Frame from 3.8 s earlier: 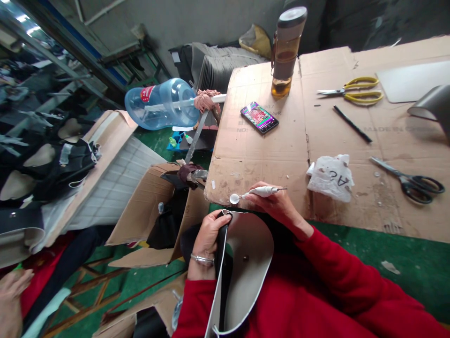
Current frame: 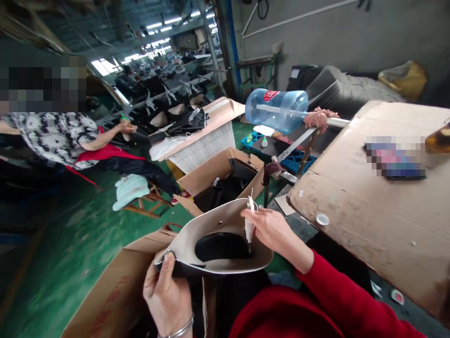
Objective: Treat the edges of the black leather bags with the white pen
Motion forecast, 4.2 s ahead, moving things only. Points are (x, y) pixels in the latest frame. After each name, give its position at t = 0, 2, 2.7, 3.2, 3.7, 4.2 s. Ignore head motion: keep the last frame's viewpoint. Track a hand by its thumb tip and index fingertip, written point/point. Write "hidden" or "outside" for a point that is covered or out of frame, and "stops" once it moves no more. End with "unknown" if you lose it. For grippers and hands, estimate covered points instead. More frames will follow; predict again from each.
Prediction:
white edge pen: (250, 222) (285, 222) (299, 225) (289, 231) (287, 225) (292, 225)
black leather bag with beige lining: (218, 246) (242, 281) (267, 288) (253, 290) (266, 287) (275, 282)
left hand: (171, 252)/(169, 249) (201, 239)/(194, 262) (180, 255)/(197, 254) (228, 223)/(232, 216) (278, 246)/(275, 230) (276, 232)/(277, 228)
right hand: (257, 223)/(245, 220) (275, 225)/(276, 214) (285, 229)/(291, 224) (275, 236)/(281, 234) (275, 228)/(279, 225) (279, 227)/(285, 225)

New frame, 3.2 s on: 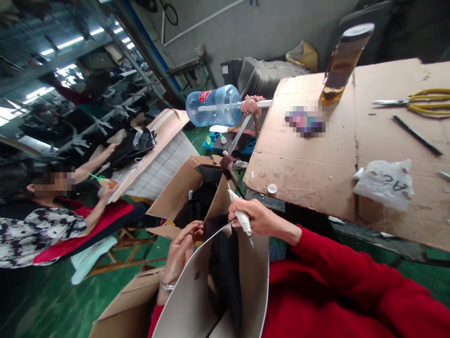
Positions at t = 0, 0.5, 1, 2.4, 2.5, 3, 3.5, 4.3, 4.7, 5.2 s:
white edge pen: (241, 216) (239, 211) (245, 208) (304, 183) (305, 181) (314, 181) (309, 184) (314, 180) (304, 187) (312, 182)
black leather bag with beige lining: (219, 286) (235, 276) (243, 266) (272, 238) (273, 239) (276, 241) (277, 243) (276, 245) stops
left hand: (191, 235)/(196, 226) (239, 233)/(236, 220) (236, 221)/(238, 217) (274, 201)/(271, 200) (276, 202)/(273, 201) (280, 204)/(278, 202) (281, 205)/(281, 205) (272, 206)/(270, 206) (272, 206)/(271, 207) (272, 204)/(271, 203)
right hand: (230, 226)/(235, 222) (230, 218)/(232, 215) (236, 216)/(239, 212) (287, 184)/(288, 186) (288, 183)/(288, 186) (296, 186)/(294, 190) (292, 189)/(292, 196) (295, 180)/(293, 183) (288, 187)/(288, 186) (294, 186)/(291, 188)

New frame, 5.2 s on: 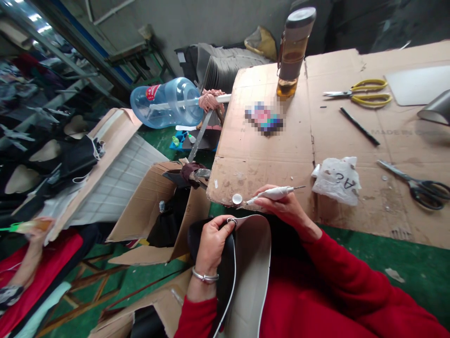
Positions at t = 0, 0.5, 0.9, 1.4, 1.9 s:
white edge pen: (274, 193) (273, 196) (271, 197) (271, 220) (284, 194)
black leather bag with beige lining: (243, 274) (244, 273) (246, 275) (243, 283) (241, 283)
left hand: (237, 222)/(237, 219) (240, 220)/(239, 219) (241, 219)/(240, 218) (235, 221)/(230, 220) (229, 224)/(227, 223)
right hand: (255, 201)/(254, 201) (255, 207)/(255, 207) (254, 209)/(253, 207) (251, 233)/(243, 225) (262, 198)/(258, 192)

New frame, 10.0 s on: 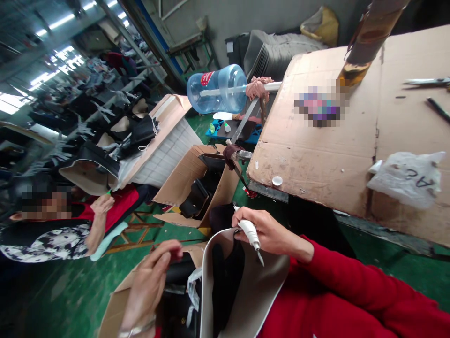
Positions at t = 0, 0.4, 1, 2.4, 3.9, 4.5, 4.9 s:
white edge pen: (249, 233) (251, 224) (244, 220) (318, 176) stops
black leather bag with beige lining: (239, 284) (243, 271) (237, 267) (272, 241) (284, 233) (287, 241) (275, 236)
left hand: (172, 253)/(176, 248) (213, 246)/(236, 224) (234, 238)/(234, 214) (265, 199)/(263, 200) (284, 193)/(281, 192) (287, 201)/(285, 203) (271, 192)/(269, 191)
right hand: (234, 238)/(235, 230) (239, 227)/(239, 219) (234, 223)/(233, 217) (295, 172)/(293, 170) (301, 177)/(298, 181) (300, 178)/(301, 187) (300, 172)/(298, 177)

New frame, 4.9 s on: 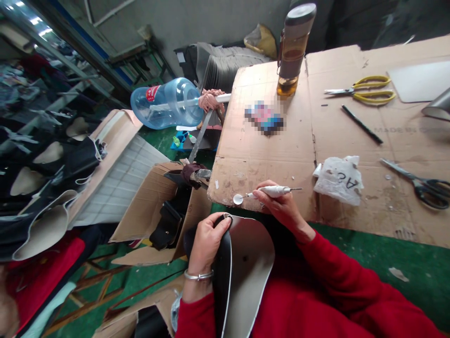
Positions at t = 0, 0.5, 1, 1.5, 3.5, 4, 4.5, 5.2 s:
white edge pen: (273, 192) (267, 195) (274, 192) (273, 195) (249, 226) (185, 287) (190, 285) (204, 257)
black leather bag with beige lining: (241, 272) (241, 274) (245, 271) (247, 271) (132, 309) (140, 335) (154, 329) (158, 319)
left hand: (232, 219)/(232, 216) (230, 222)/(227, 221) (235, 216)/(233, 214) (237, 216)/(236, 214) outside outside outside outside
right hand: (255, 194)/(256, 196) (250, 199)/(253, 199) (256, 198)/(257, 201) (255, 204)/(255, 204) (232, 227)/(231, 221) (182, 294)/(172, 292) (194, 284)/(181, 293) (192, 268)/(199, 256)

